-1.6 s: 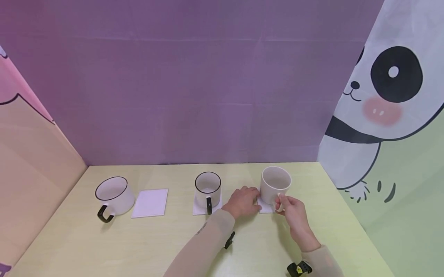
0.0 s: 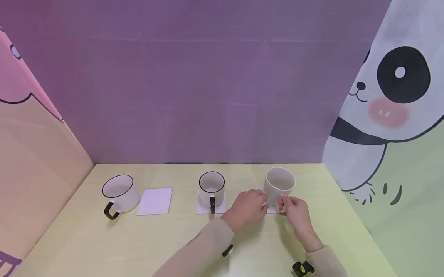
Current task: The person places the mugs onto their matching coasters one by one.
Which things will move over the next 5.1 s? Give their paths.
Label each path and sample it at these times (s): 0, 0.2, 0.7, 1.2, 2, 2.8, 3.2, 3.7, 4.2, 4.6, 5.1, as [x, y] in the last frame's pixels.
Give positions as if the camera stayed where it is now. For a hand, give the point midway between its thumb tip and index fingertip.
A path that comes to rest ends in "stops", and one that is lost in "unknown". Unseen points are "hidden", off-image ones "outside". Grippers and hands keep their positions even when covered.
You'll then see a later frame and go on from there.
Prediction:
left hand: [256, 204] [255, 205] [247, 211] [237, 209] [214, 206] [191, 200] [185, 198] [169, 191] [159, 191] [155, 194] [148, 198]

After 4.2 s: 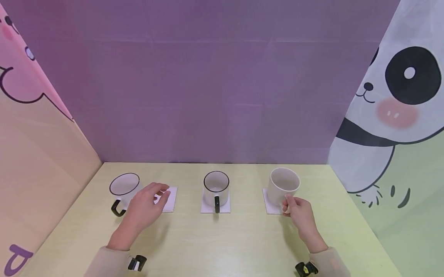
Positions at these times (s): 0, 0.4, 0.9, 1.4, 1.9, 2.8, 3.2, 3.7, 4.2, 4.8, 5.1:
left hand: [165, 189] [160, 193] [154, 196] [139, 194] [125, 195] [112, 201] [116, 202] stops

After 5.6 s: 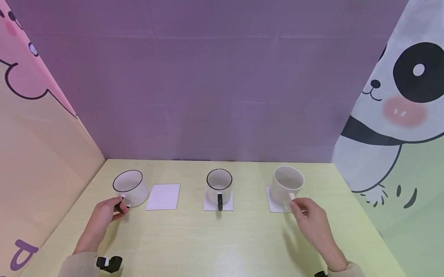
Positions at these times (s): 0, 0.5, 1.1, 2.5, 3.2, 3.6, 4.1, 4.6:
right hand: [283, 200] [273, 201] [264, 199] [236, 192] [225, 187] [219, 186] [213, 184] [204, 183]

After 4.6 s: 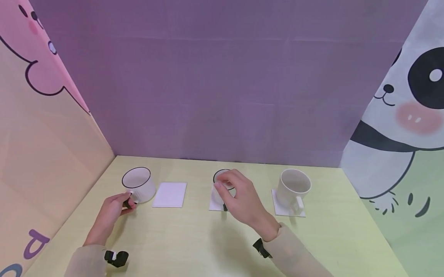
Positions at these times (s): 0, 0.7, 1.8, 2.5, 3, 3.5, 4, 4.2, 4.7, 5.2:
right hand: [211, 182] [198, 178] [183, 178] [178, 176] [175, 176] [173, 178] [173, 179] [175, 180] [173, 185] [172, 189]

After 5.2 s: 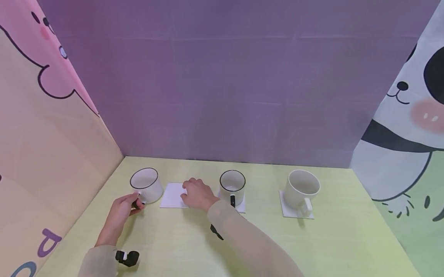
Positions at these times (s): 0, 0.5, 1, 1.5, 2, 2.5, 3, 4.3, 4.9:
wide white mug with black rim and handle: [146, 186] [147, 186] [147, 186] [147, 186] [146, 186] [148, 184] [147, 179] [162, 180] [169, 183]
left hand: [137, 197] [137, 197] [137, 198] [138, 197] [138, 197] [139, 192] [138, 189] [152, 191] [158, 192]
right hand: [179, 190] [180, 195] [183, 201] [181, 198] stops

